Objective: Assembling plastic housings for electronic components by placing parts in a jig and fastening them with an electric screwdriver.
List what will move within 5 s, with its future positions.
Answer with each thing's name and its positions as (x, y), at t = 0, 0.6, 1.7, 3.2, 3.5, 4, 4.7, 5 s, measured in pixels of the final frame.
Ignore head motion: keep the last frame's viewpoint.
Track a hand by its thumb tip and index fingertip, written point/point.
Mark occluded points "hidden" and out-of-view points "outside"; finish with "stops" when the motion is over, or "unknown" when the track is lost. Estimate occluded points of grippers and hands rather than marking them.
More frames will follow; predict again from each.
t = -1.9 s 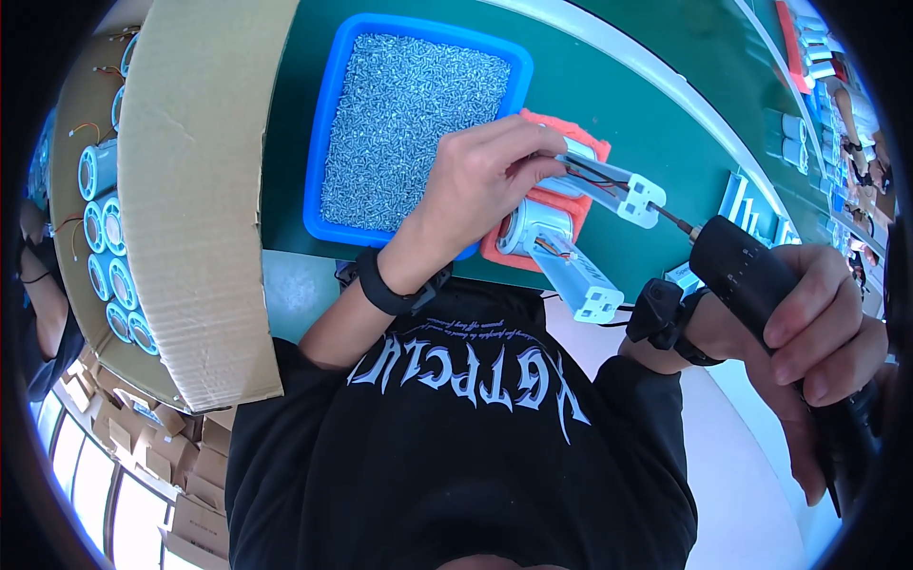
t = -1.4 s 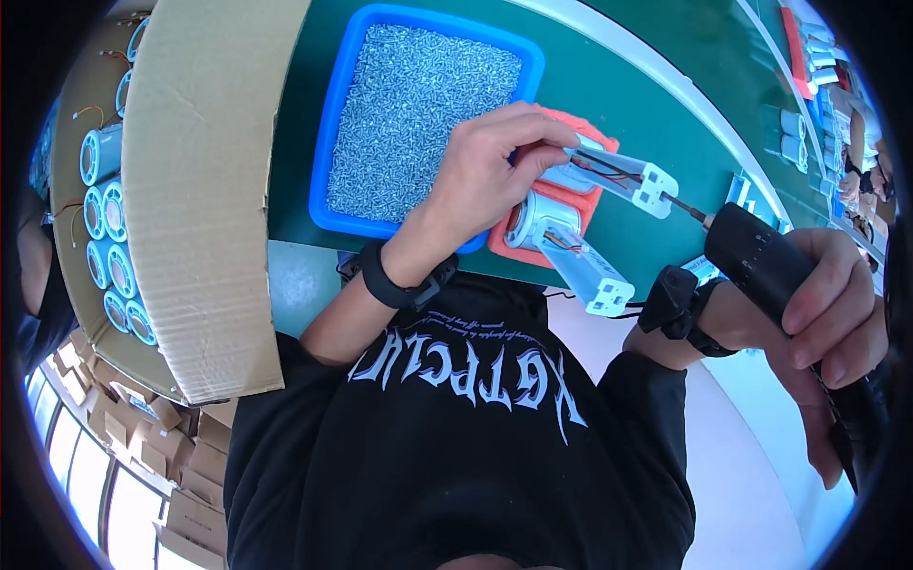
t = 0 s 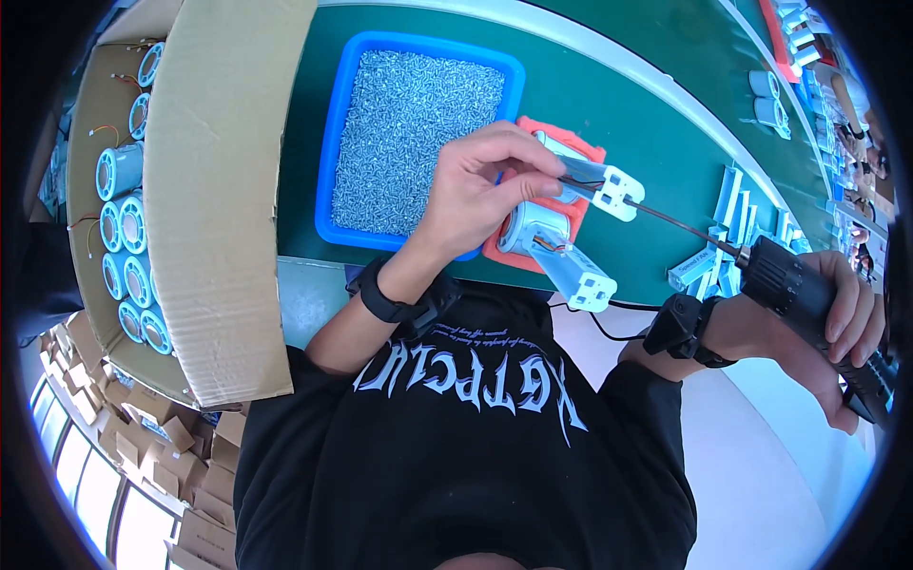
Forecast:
black electric screwdriver: (813, 306) (803, 302) (764, 311) (600, 147) (579, 155) (603, 180) (598, 184) (606, 179)
light blue housing with attached handle: (582, 177) (591, 179) (579, 192) (586, 197) (529, 115) outside hidden hidden
light blue housing with attached handle: (553, 249) (553, 249) (553, 249) (568, 241) (494, 160) outside outside hidden
left hand: (553, 183)/(559, 168) (552, 190)/(568, 171) (553, 205)/(573, 163) (541, 260)/(563, 218) (519, 203)/(513, 148) outside unknown
right hand: (839, 444)/(859, 363) (836, 453)/(847, 373) (756, 473)/(789, 403) (573, 174)/(590, 144) (561, 175)/(584, 146) (599, 188)/(601, 146) (590, 192)/(595, 152) (599, 183)/(604, 145)

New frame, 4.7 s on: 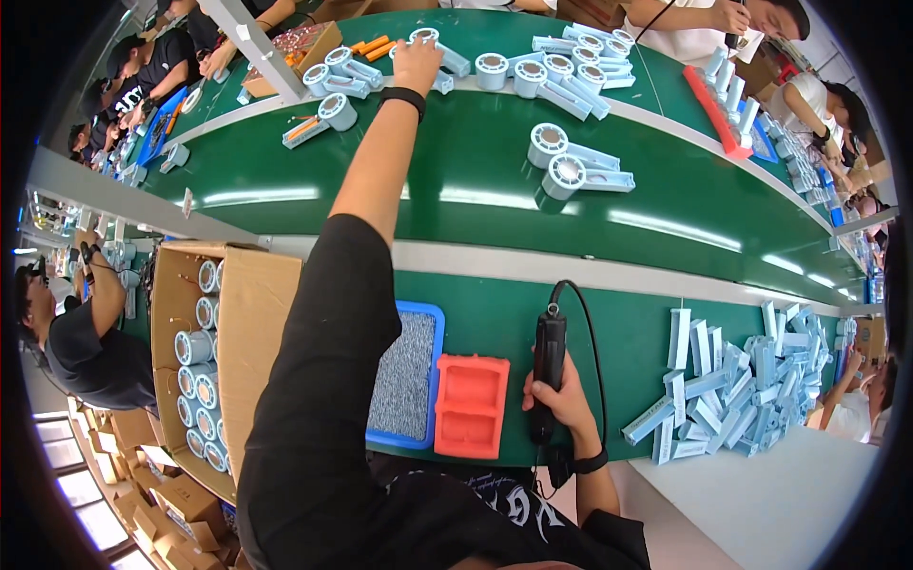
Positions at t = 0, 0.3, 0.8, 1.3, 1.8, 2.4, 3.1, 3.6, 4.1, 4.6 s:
black electric screwdriver: (548, 370) (553, 366) (578, 323) (588, 356) stops
light blue housing with attached handle: (439, 51) (451, 109) hidden hidden hidden hidden hidden hidden hidden hidden
light blue housing with attached handle: (425, 74) (425, 126) hidden hidden hidden hidden hidden hidden hidden hidden
light blue wired cylinder housing: hidden hidden hidden hidden hidden (171, 333) (476, 439) (482, 424) (473, 424) (467, 424)
light blue wired cylinder housing: hidden hidden hidden hidden hidden (203, 364) (485, 345) (496, 364) (482, 368) (472, 386)
left hand: (428, 61)/(435, 59) (603, 242)/(649, 243) outside (282, 538)/(279, 522) (166, 311)/(170, 302) (178, 350)/(152, 312) (473, 460)/(484, 428) (476, 445)/(474, 417) (469, 445)/(479, 420) (458, 438)/(471, 411)
right hand: (529, 385)/(537, 348) (537, 375)/(542, 340) (566, 315)/(590, 304) (573, 371)/(578, 329) (235, 375)/(214, 347) (210, 427)/(152, 359) (489, 380)/(480, 335) (487, 395)/(476, 351) (472, 393)/(468, 357) (474, 424)/(471, 395)

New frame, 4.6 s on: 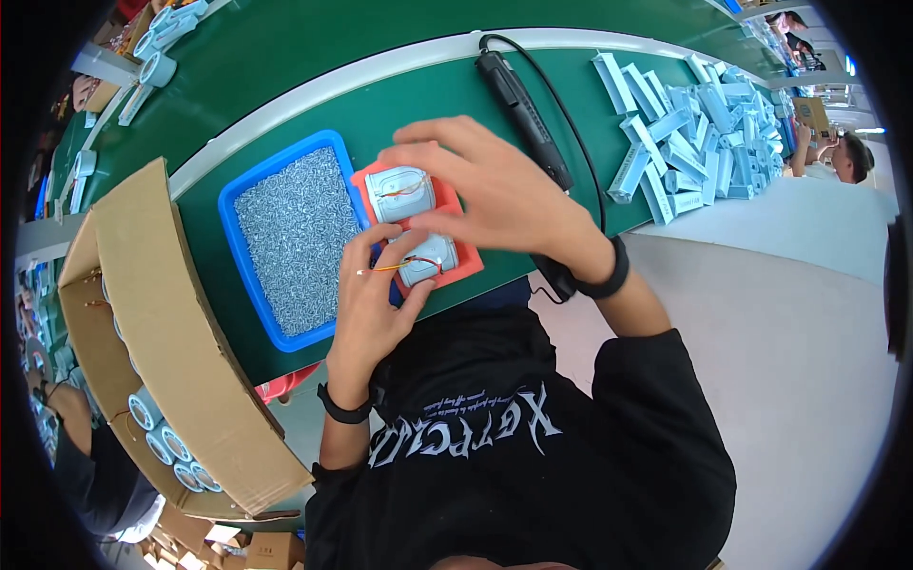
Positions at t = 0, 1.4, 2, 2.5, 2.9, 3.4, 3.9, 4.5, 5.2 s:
light blue plastic handle shell: (629, 172) (629, 168) (657, 186) (503, 244) (472, 231) (472, 279) (480, 284) (431, 252) (419, 286)
left hand: (425, 283)/(420, 235) (417, 276)/(434, 250) (416, 270)/(439, 247) (422, 267)/(446, 247) (434, 262)/(441, 250) (437, 265)/(443, 258) (442, 278)/(439, 248) (434, 280)/(407, 236) (433, 283)/(408, 237)
right hand: (424, 225)/(396, 179) (613, 190)/(627, 174) (616, 182)/(628, 162) (505, 279)/(478, 196) (486, 260)/(490, 153) (487, 290)/(473, 210) (476, 298)/(463, 248) (451, 263)/(431, 232) (457, 269)/(429, 252)

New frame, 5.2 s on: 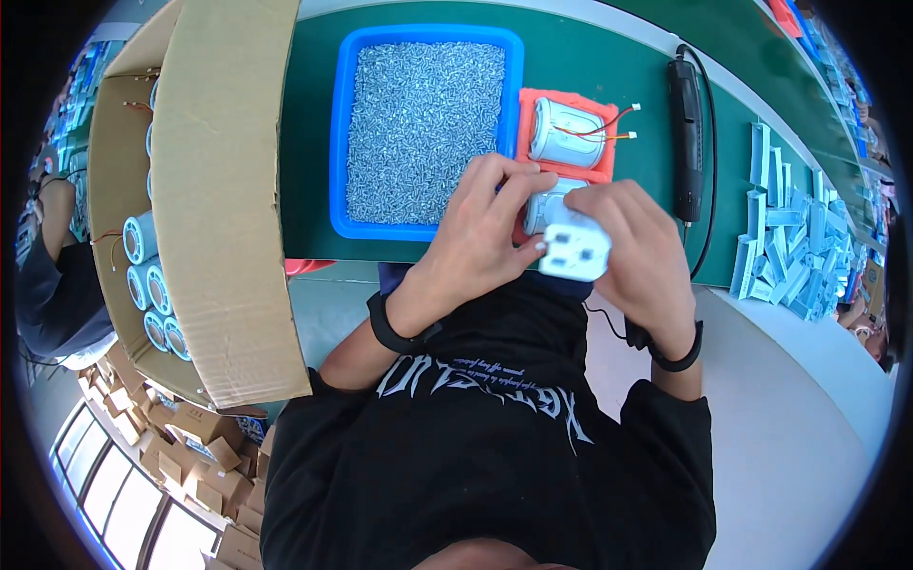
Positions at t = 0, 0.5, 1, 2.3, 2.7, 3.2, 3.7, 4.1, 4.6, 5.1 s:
light blue wired cylinder housing: (568, 133) (568, 133) (568, 133) (582, 142) (584, 141) (574, 146) (568, 145) (565, 131) (563, 137) (557, 143)
light blue plastic handle shell: (572, 239) (553, 246) (606, 236) stops
light blue plastic handle shell: hidden hidden hidden (661, 158) (695, 125) (694, 145) (683, 164) (616, 117) (595, 115) (577, 123)
left hand: (537, 238)/(548, 181) (542, 240)/(551, 181) (538, 236)/(552, 178) (579, 137)/(589, 121) (583, 138)/(590, 123) (585, 143)/(600, 123) (578, 149)/(591, 130) (553, 156)/(558, 96) (554, 161)/(553, 103) (548, 160)/(550, 108)
right hand: (581, 239)/(574, 209) (578, 239)/(573, 214) (579, 231)/(582, 193) (651, 158)/(661, 145) (651, 153)/(663, 128) (630, 172)/(649, 113) (619, 169)/(638, 116) (584, 148)/(594, 116) (583, 149)/(595, 101) (569, 153)/(585, 112)

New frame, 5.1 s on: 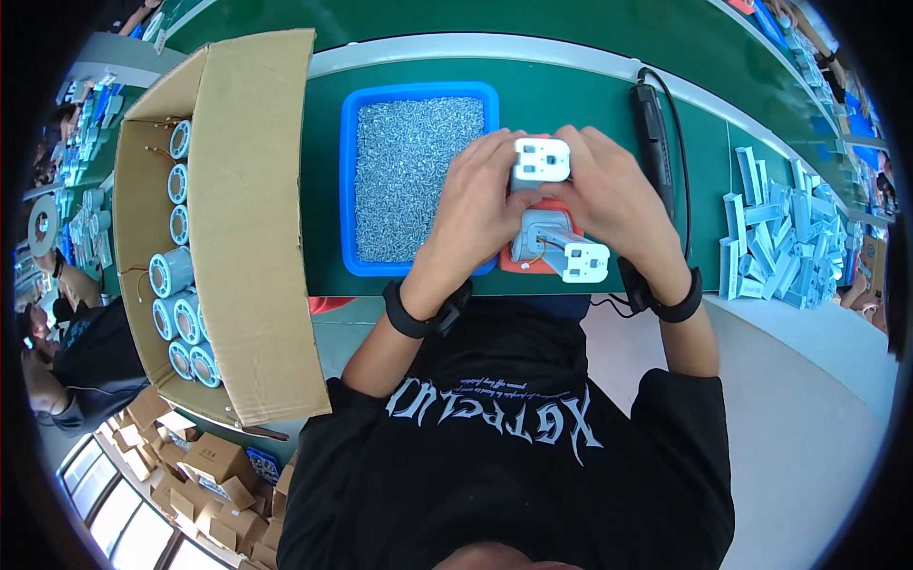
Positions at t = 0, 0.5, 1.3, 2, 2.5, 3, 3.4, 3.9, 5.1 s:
black electric screwdriver: (653, 145) (652, 153) (864, 308) (843, 304) (825, 301) (811, 317) (792, 325) (748, 331) (798, 339)
light blue plastic handle shell: (539, 164) (570, 158) stops
left hand: (530, 196)/(526, 149) (492, 190)/(483, 149) (438, 200)/(447, 190) (483, 215)/(485, 205) (544, 246)/(556, 231) (556, 256)/(557, 249) (541, 262)/(553, 251) (458, 233)/(466, 220) (527, 243)/(542, 236)
right hand: (545, 187)/(554, 150) (619, 167)/(637, 124) unknown

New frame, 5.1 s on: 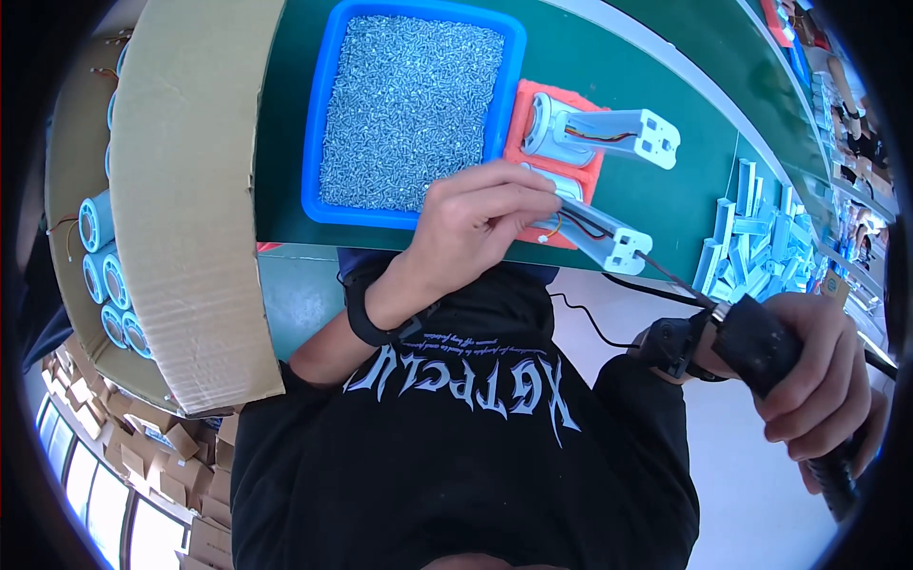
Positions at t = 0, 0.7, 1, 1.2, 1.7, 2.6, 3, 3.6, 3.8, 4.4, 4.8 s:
black electric screwdriver: (787, 378) (802, 352) (789, 365) (763, 358) (757, 353) (782, 365) (791, 345) (788, 357) (788, 360) (787, 357) (781, 354)
left hand: (526, 208)/(547, 205) (544, 220)/(563, 215) (510, 190)/(529, 182) (442, 178)/(462, 164) (481, 183)/(516, 168) (529, 192)/(561, 183) (527, 206)/(549, 200) (532, 218)/(560, 214) (532, 218)/(555, 211) (531, 215)/(547, 206) (528, 228)/(562, 216)
right hand: (807, 474)/(833, 472) (831, 449)/(839, 414) (799, 456)/(809, 426) (752, 441)/(787, 438) (750, 469)/(814, 480) (795, 460)/(812, 446) (816, 437)/(818, 408) (816, 452)/(813, 436) (813, 454)/(812, 440) (807, 445)/(815, 436) (779, 455)/(795, 453)

